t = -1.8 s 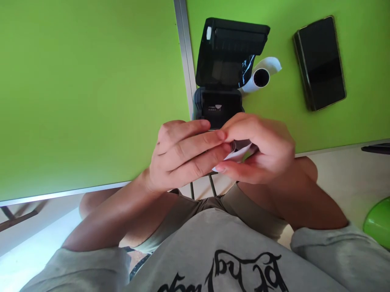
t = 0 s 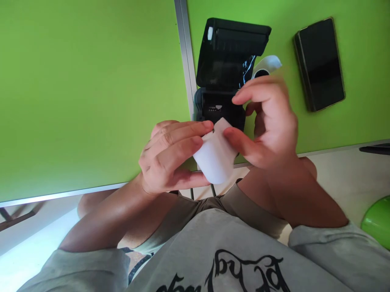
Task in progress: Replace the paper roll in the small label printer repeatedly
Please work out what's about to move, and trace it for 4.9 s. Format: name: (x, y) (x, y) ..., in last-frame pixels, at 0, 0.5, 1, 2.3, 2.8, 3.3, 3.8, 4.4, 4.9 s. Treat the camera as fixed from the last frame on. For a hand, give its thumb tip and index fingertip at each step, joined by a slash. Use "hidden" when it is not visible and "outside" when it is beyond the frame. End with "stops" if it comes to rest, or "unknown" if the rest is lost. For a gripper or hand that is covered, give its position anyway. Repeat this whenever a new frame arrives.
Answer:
white paper roll: (213, 156) (216, 151) (219, 146) hidden hidden (200, 133) (198, 123) (198, 128) (199, 127)

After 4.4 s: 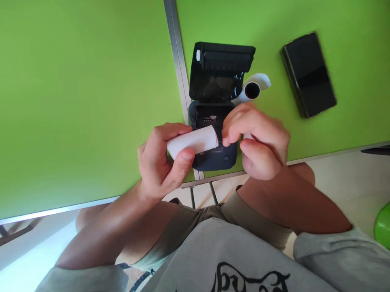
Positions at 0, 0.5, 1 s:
right hand: (240, 136)/(232, 152) (240, 131)/(236, 148) (237, 129)/(238, 152)

